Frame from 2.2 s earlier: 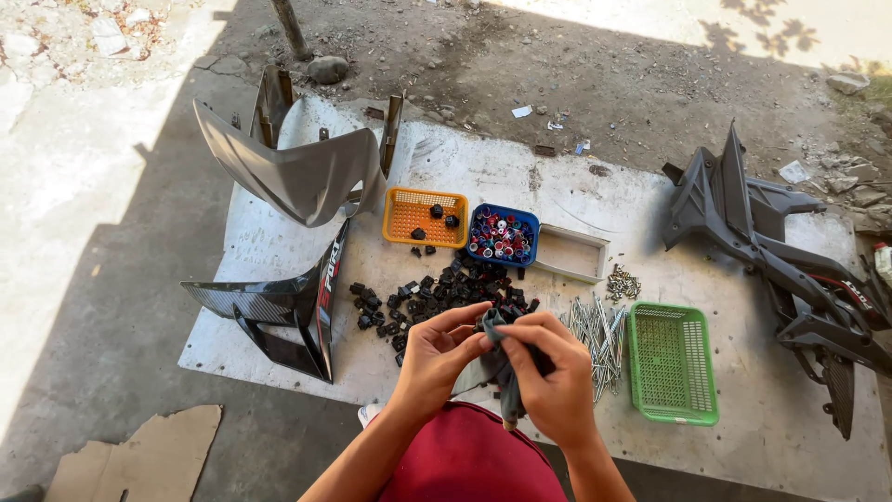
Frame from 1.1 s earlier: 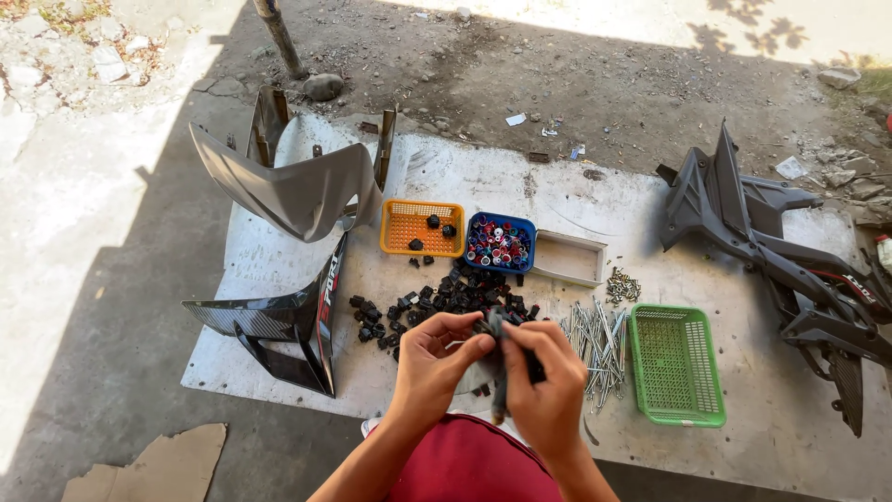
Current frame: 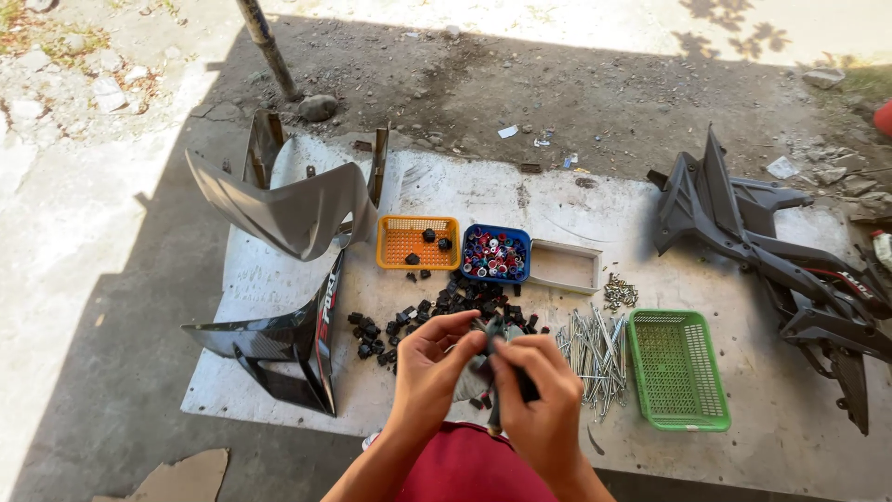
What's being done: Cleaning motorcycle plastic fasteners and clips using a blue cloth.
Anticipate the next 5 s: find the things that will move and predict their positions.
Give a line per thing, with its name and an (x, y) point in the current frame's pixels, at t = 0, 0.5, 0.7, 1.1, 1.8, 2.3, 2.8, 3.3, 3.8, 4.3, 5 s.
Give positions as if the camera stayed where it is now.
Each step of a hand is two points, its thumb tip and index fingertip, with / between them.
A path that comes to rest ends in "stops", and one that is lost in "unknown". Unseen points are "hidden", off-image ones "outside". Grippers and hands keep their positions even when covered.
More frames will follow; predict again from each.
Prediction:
blue-grey cloth: (502, 365) (512, 372) (506, 374) (498, 379) (468, 365) (466, 350) (457, 368) (450, 363) (475, 313) (513, 320) (526, 315)
black square plastic clip: (481, 328) (498, 336) (491, 334) (482, 336) (454, 238) (421, 158) (467, 211) stops
small black plastic clip: (411, 276) (411, 276) (411, 276) (411, 276) (411, 276) (407, 278) (405, 279) (403, 280) (453, 311) (496, 315) (510, 312)
left hand: (484, 344)/(479, 315) (494, 360)/(507, 326) (485, 356)/(491, 321) (476, 346)/(487, 320) (425, 309)/(445, 302) (415, 253)/(409, 255) (408, 247)/(406, 250) (407, 283)/(400, 275) (454, 326)/(456, 305) (501, 331)/(503, 310) (514, 330)/(518, 309)
right hand: (493, 357)/(491, 349) (512, 343)/(506, 326) (507, 357)/(498, 341) (490, 364)/(481, 349) (465, 351)/(458, 340) (505, 356)/(504, 359) (484, 374)/(487, 364) (471, 368)/(469, 361) (478, 331)/(477, 320) (515, 319)/(513, 309) (528, 309)/(525, 298)

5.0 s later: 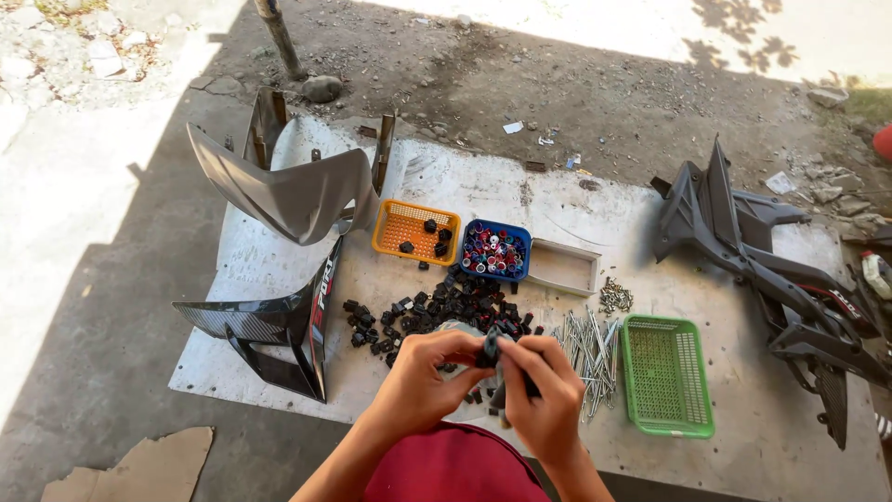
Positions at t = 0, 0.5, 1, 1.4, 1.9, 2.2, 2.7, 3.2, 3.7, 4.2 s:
blue-grey cloth: (499, 363) (496, 356) (507, 353) (512, 361) (527, 367) (500, 365) (502, 379) (523, 378) (508, 381) (505, 379)
small black plastic clip: (482, 357) (480, 352) (484, 337) (491, 340) (489, 341) (488, 343) (496, 348) stops
left hand: (485, 379)/(490, 356) (482, 371)/(489, 350) (488, 361)/(494, 319) (485, 361)/(498, 330) (489, 361)/(500, 328) (491, 359)/(499, 329) (491, 355)/(502, 331) (499, 359)/(510, 327) (498, 363)/(512, 334) (496, 358)/(508, 334)
right hand: (502, 356)/(499, 343) (493, 365)/(490, 355) (502, 365)/(495, 349) (518, 346)/(513, 331) (521, 362)/(530, 327) (502, 363)/(500, 345) (510, 352)/(511, 342) (536, 357)/(542, 347) (520, 341)/(521, 331) (518, 340)/(520, 331)

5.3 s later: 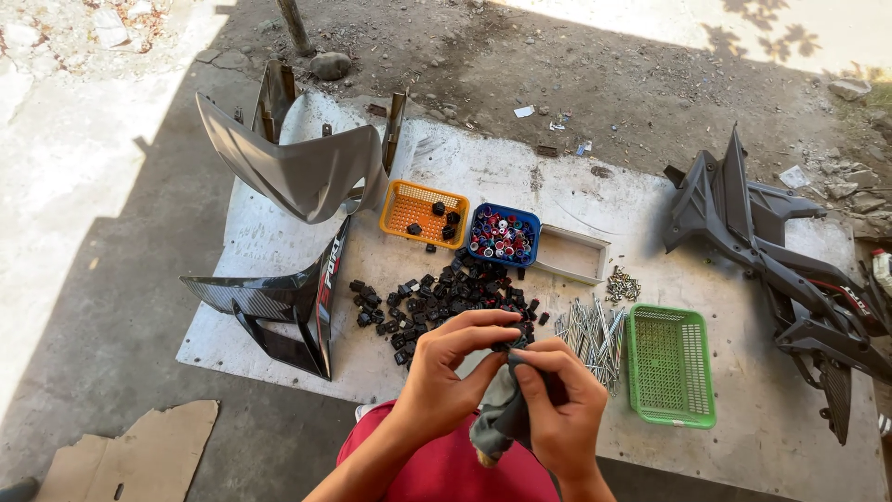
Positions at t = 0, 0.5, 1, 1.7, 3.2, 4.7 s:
blue-grey cloth: (502, 407) (511, 398) (514, 398) (507, 401) (537, 374) (490, 354)
small black plastic clip: (505, 344) (503, 349) (506, 352) (516, 351) (500, 346) (438, 278)
left hand: (502, 362)/(519, 337) (503, 369)/(509, 328) (499, 365)/(499, 354) (511, 380)/(517, 332) (490, 374)/(483, 292) (436, 308)/(435, 288)
right hand: (516, 370)/(512, 364) (518, 361)/(515, 353) (514, 353)/(510, 345) (526, 356)/(525, 338) (527, 367)/(519, 355) (507, 356)/(507, 353)

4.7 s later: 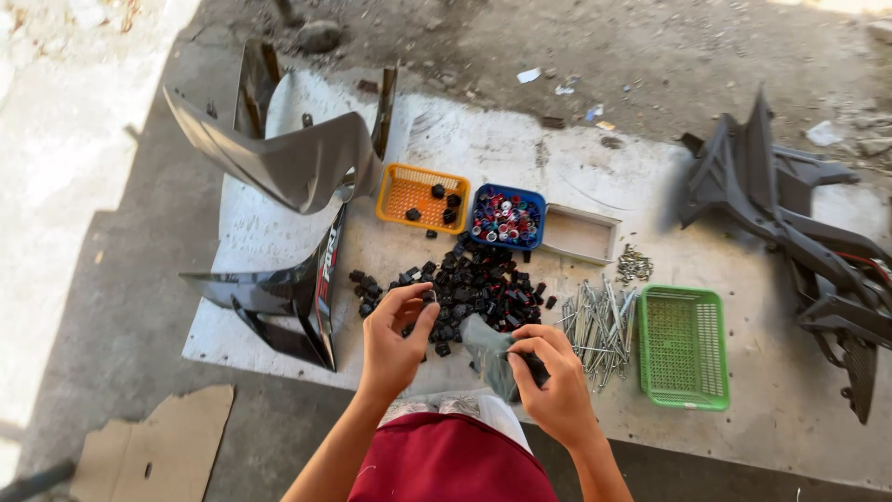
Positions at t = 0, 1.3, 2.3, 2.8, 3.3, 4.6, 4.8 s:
blue-grey cloth: (495, 358) (471, 350) (527, 339) (539, 358) (583, 381) (540, 355) (539, 347)
small black plastic clip: (429, 297) (432, 178) stops
small black plastic clip: (431, 234) (417, 248) (519, 311) (507, 274) (505, 299) (513, 330) (514, 338)
left hand: (435, 312)/(433, 289) (425, 251)/(417, 258) (509, 317)/(511, 316) (507, 281)/(512, 280) (510, 315)/(493, 299) (514, 351)/(520, 314) (513, 357)/(520, 326)
right hand: (512, 360)/(513, 357) (509, 361)/(511, 354) (561, 319)/(557, 303) (575, 363)/(553, 337) (643, 322)/(602, 347) (534, 371)/(521, 355) (535, 371)/(521, 351)

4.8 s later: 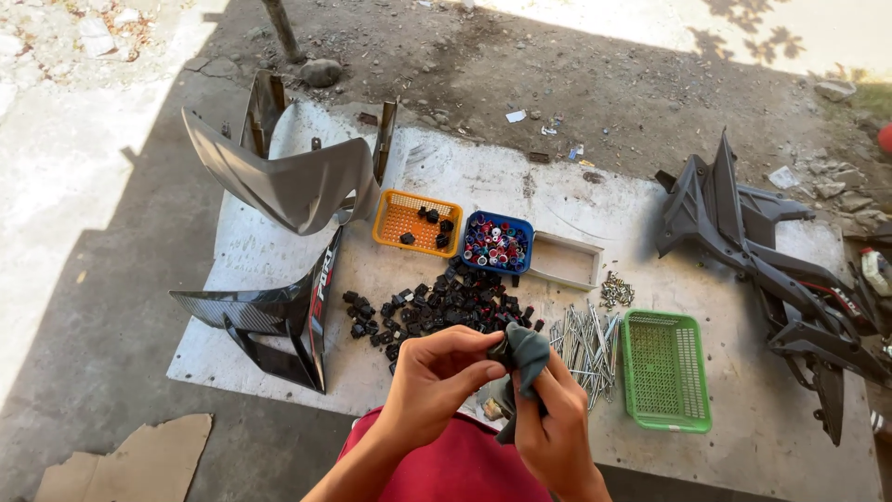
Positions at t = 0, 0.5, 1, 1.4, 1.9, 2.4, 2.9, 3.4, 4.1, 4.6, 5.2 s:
blue-grey cloth: (521, 365) (512, 362) (510, 376) (509, 370) (526, 361) (504, 381) (516, 371) (518, 365) (512, 372) (517, 368) (515, 381)
small black plastic clip: (498, 351) (494, 351) (492, 344) (491, 342) (496, 346) (484, 339) (495, 340) (497, 343) (489, 331) (499, 333) (491, 336)
left hand: (496, 374)/(503, 343) (493, 371)/(501, 342) (494, 365)/(502, 336) (493, 362)/(499, 333) (490, 363)/(497, 336) (483, 356)/(486, 333) (498, 360)/(501, 330) (500, 363)/(501, 330) (481, 344)/(492, 316) (495, 353)/(495, 321) (496, 357)/(494, 321)
right hand: (518, 390)/(505, 370) (510, 386)/(497, 346) (505, 397)/(490, 374) (507, 394)/(496, 390) (522, 365)/(509, 345) (498, 407)/(490, 404) (512, 393)/(500, 382) (510, 382)/(497, 351) (503, 389)/(487, 366) (509, 389)/(497, 374) (510, 406)/(500, 401)

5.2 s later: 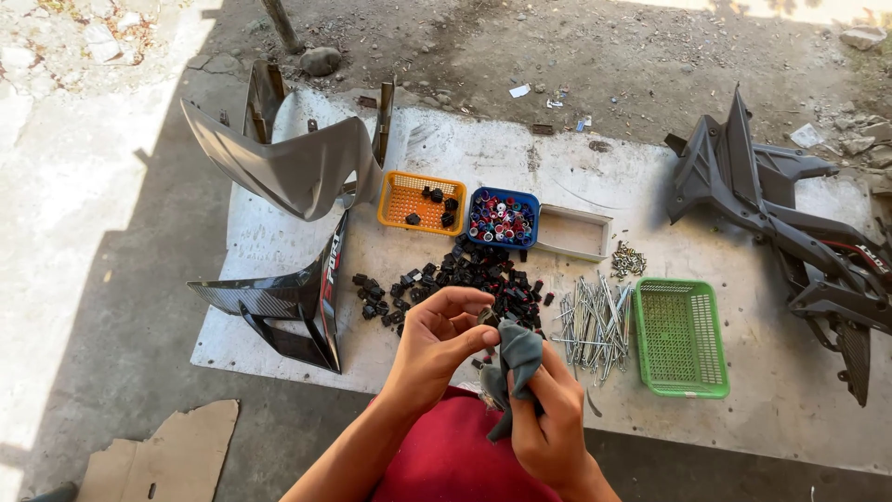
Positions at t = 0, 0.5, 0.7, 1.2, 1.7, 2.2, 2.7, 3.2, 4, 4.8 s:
blue-grey cloth: (514, 361) (520, 348) (508, 355) (512, 349) (502, 341) (498, 342) (515, 346) (501, 341) (511, 348) (519, 345)
left hand: (495, 339)/(493, 303) (500, 353)/(493, 327) (491, 347)/(482, 329) (493, 349)/(490, 332) (480, 340)/(487, 306) (481, 340)/(487, 308) (484, 337)/(492, 297) (482, 340)/(483, 303) (485, 341)/(491, 312) (484, 341)/(495, 319)
right hand: (511, 386)/(500, 381) (515, 365)/(502, 345) (504, 381)/(492, 371) (509, 372)/(492, 349) (503, 367)/(489, 343) (505, 369)/(487, 340) (515, 368)/(499, 351) (502, 364)/(490, 345) (503, 365)/(494, 363) (518, 370)/(506, 354)

